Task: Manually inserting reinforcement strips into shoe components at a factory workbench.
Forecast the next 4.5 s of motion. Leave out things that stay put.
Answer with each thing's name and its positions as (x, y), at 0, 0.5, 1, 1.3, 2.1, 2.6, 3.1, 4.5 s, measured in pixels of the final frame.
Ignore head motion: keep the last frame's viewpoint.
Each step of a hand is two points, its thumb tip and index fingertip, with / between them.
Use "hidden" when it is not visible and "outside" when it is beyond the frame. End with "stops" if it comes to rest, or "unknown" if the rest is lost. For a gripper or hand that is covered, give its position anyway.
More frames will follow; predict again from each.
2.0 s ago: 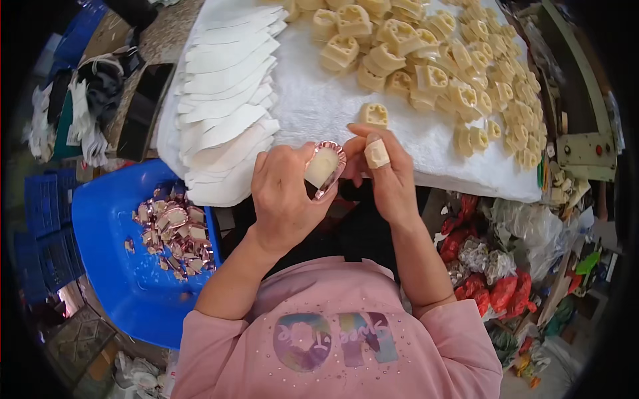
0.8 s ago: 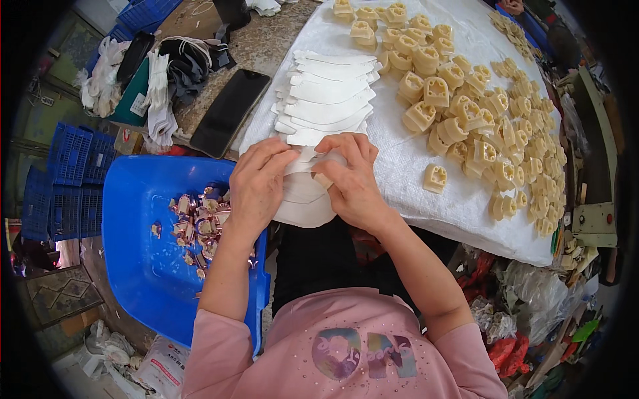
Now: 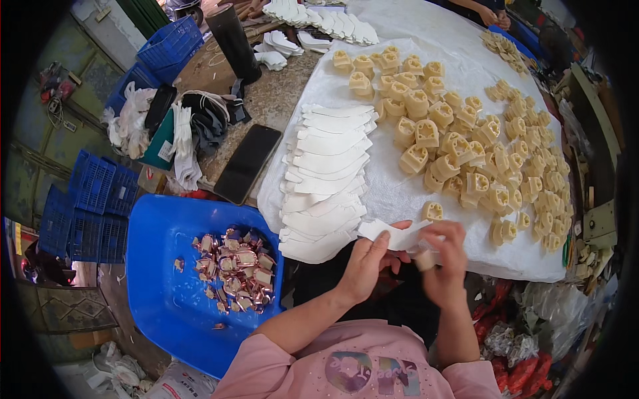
beige plastic heel block: (432, 212) (439, 213) (413, 263) (413, 263) (404, 250) (408, 254) (403, 267) (406, 256)
white strip with pink foil face: (393, 234) (371, 233) (392, 243) (390, 246) (395, 247) (404, 252) (401, 264) (404, 254)
left hand: (385, 233)/(405, 225) (359, 223)/(380, 219) (388, 246)/(404, 240) (390, 250)/(406, 241) (385, 251)/(391, 243) (393, 259)/(401, 248) (406, 266)/(398, 263) (391, 264)/(398, 262)
right hand: (417, 250)/(420, 235) (443, 230)/(448, 203) (414, 263)/(429, 257) (413, 263)/(428, 255) (411, 266)/(413, 261) (412, 261)/(415, 253) (402, 276)/(403, 270) (425, 260)/(412, 251)

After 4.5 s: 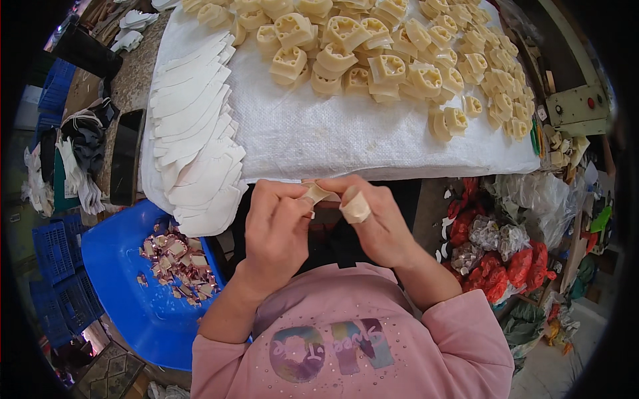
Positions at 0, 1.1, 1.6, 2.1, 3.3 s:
beige plastic heel block: (316, 194) (322, 197) (321, 192) (318, 215) (312, 203)
white strip with pink foil face: (313, 191) (326, 199) (327, 192) (311, 213) (303, 199)
left hand: (303, 207)/(307, 205) (320, 199)/(313, 192) (319, 198)/(308, 192) (309, 213)/(318, 169) (312, 202)/(294, 161)
right hand: (342, 191)/(324, 184) (331, 190)/(330, 181) (345, 209)/(341, 184) (325, 227)/(320, 191) (326, 210)/(301, 180)

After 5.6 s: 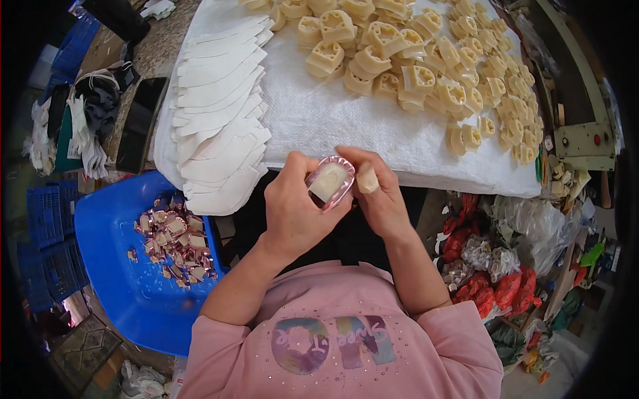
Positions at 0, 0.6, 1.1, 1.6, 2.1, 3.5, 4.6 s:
beige plastic heel block: (329, 182) (215, 189) hidden hidden hidden hidden hidden
white strip with pink foil face: (333, 179) (214, 185) hidden hidden hidden hidden hidden
white strip with pink foil face: hidden hidden (204, 174) (202, 175) (328, 119) (270, 123) (295, 141)
beige plastic heel block: hidden hidden hidden hidden hidden (368, 121) (382, 137)
beige plastic heel block: hidden hidden hidden hidden hidden (363, 121) (347, 112)
left hand: (348, 187)/(322, 172) (215, 199)/(208, 196) (202, 196)/(181, 173) (210, 180)/(183, 154) (198, 187)/(176, 162) (257, 131)/(289, 112) (282, 144)/(306, 130)
right hand: (356, 165)/(336, 160) (279, 173)/(273, 151) (234, 167)/(222, 158) (228, 170)/(225, 164) (330, 151)/(340, 129) (356, 146)/(375, 112) (390, 150)/(387, 126)

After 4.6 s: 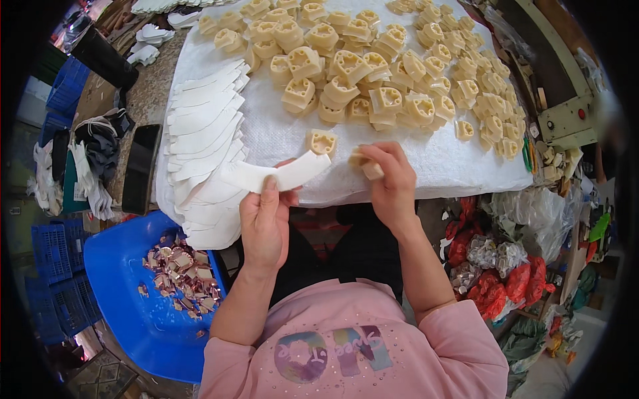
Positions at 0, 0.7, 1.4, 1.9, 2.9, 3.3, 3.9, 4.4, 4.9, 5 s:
white strip with pink foil face: (279, 177) (279, 209) (290, 210) (306, 204) (309, 207) (319, 205) (327, 220) (338, 241) (327, 223) (329, 221)
beige plastic heel block: (360, 160) (315, 224) (307, 214) (310, 203) (315, 220) (309, 223) (331, 224) (334, 243) (318, 219) (323, 219)
left hand: (268, 180)/(288, 164) (283, 220)/(307, 197) (277, 212)/(286, 200) (301, 218)/(301, 197) (307, 227)/(307, 223) (307, 233)/(303, 235) (323, 239)/(324, 238) (323, 246)/(320, 248) (315, 220)/(307, 210) (319, 219)/(313, 210)
right hand: (370, 171)/(362, 149) (325, 221)/(325, 214) (326, 224)/(320, 218) (327, 219)/(320, 214) (318, 230)/(317, 216) (342, 218)/(337, 207) (347, 230)/(331, 215) (341, 237)/(329, 212) (345, 201)/(330, 184) (339, 213)/(331, 197)

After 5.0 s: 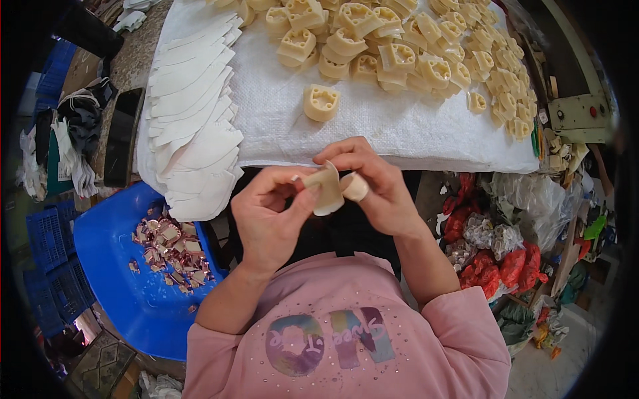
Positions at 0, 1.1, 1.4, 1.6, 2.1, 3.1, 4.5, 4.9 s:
white strip with pink foil face: (327, 190) (322, 188) (312, 185) (320, 191) (311, 198) (316, 179) (319, 189) (311, 194)
beige plastic heel block: (321, 187) (335, 177) (319, 199) (325, 206) (315, 205) (316, 182) (315, 191) (306, 192)
left hand: (315, 187)/(309, 176) (318, 230)/(320, 161) (318, 198)/(320, 153) (308, 205)/(314, 149) (303, 203)/(301, 157) (332, 206)/(299, 145) (329, 185)/(306, 174) (330, 198)/(306, 177)
right hand: (339, 180)/(330, 162) (338, 189)/(344, 146) (319, 213)/(321, 178) (327, 183)/(314, 174) (318, 207)/(295, 187) (322, 184)/(322, 169) (326, 175)/(314, 162) (330, 193)/(306, 170)

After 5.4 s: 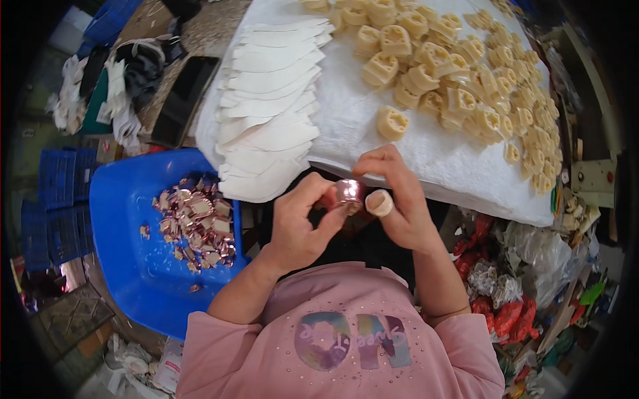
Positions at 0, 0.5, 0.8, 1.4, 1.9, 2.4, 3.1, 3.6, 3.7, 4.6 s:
white strip with pink foil face: (346, 193) (236, 203) (191, 207) (191, 207) hidden hidden hidden hidden hidden hidden
beige plastic heel block: (346, 196) (236, 204) (192, 208) (192, 208) hidden hidden hidden hidden hidden hidden
beige plastic heel block: (393, 122) (393, 122) (393, 122) (393, 122) (393, 122) (391, 122) (412, 136) (424, 187) (403, 196) (384, 192)
white curved strip: hidden (242, 175) (242, 175) (216, 188) (331, 165) (335, 146) (395, 113) (371, 154) (379, 164) (393, 171)
left hand: (349, 209)/(339, 203) (195, 207)/(176, 193) (233, 195)/(220, 174) (228, 195)/(220, 184) (222, 194)/(217, 181) (307, 153)/(334, 152) (385, 115)/(395, 105) (336, 152)/(355, 144) (342, 161)/(365, 152) (360, 183)/(369, 164)
right hand: (357, 201)/(357, 180) (304, 183)/(286, 169) (270, 187)/(257, 176) (250, 192)/(238, 185) (358, 168)/(375, 145) (392, 144)/(396, 112) (423, 157)/(424, 125) (426, 196)/(439, 177) (406, 203)/(427, 183) (393, 193)/(413, 185)

